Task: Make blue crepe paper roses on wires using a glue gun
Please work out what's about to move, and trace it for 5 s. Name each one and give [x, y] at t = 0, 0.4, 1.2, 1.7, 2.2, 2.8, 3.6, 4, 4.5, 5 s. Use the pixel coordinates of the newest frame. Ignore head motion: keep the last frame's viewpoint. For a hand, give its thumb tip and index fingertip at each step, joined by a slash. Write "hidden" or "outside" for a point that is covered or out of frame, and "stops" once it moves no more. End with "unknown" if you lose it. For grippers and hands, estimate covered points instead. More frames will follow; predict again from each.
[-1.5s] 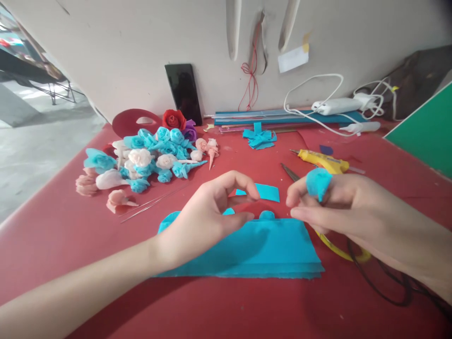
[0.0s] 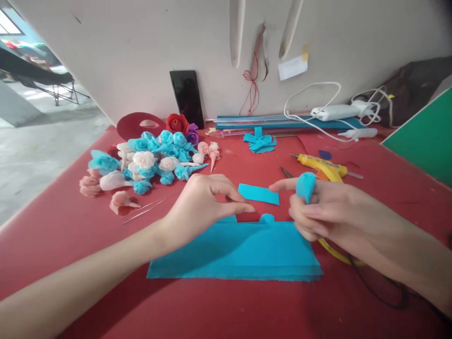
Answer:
blue crepe paper rosebud on wire: [306, 186] [294, 200] [286, 252] [285, 255] [280, 267] [259, 240] [275, 234] [280, 238] stops
left hand: [256, 207]/[245, 213] [227, 183]/[242, 168] [249, 213]/[271, 216] [245, 211]/[274, 210] [272, 260]/[299, 260] [265, 240]/[279, 241] [261, 239]/[268, 247] [257, 241]/[264, 255] [259, 235]/[264, 246] [255, 225]/[265, 241]
right hand: [290, 201]/[273, 193] [286, 221]/[303, 242] [281, 266]/[253, 244] [282, 267]/[274, 293] [282, 281]/[283, 298] [273, 250]/[271, 264] [283, 241]/[265, 239] [282, 245]/[258, 230] [280, 252]/[258, 244] [279, 251]/[250, 236]

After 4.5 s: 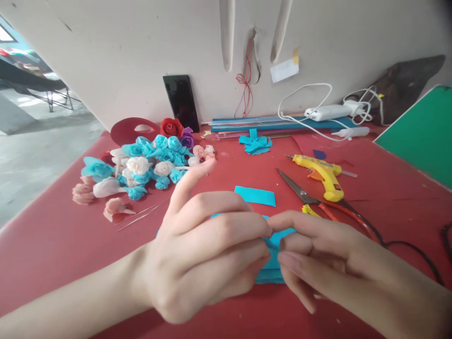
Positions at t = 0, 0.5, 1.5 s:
blue crepe paper rosebud on wire: [273, 241] [273, 243] [264, 250]
left hand: [252, 240]/[257, 251] [248, 230]/[257, 246] [265, 241]/[271, 245]
right hand: [274, 256]/[253, 249] [272, 256]/[245, 241] [291, 263]/[258, 244]

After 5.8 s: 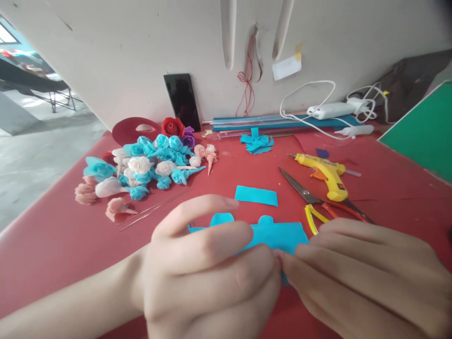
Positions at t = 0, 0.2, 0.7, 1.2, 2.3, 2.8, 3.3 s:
yellow glue gun: [326, 169] [326, 169] [326, 169] [326, 169] [397, 150] [374, 173] [356, 192]
right hand: [301, 261]/[288, 271] [305, 259]/[294, 267] [373, 173]/[355, 195] [335, 183]/[336, 185] [377, 175]/[363, 174] unknown

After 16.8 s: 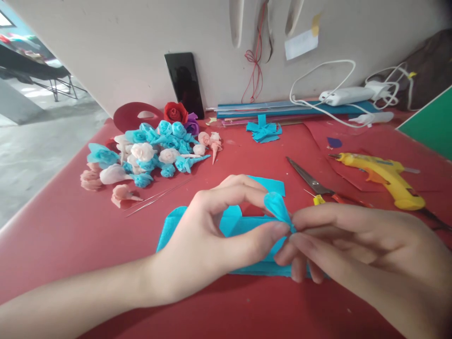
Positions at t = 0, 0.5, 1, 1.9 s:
right hand: [284, 233]/[277, 232] [284, 242]/[278, 232] [286, 237]/[275, 228] [284, 231]/[271, 227]

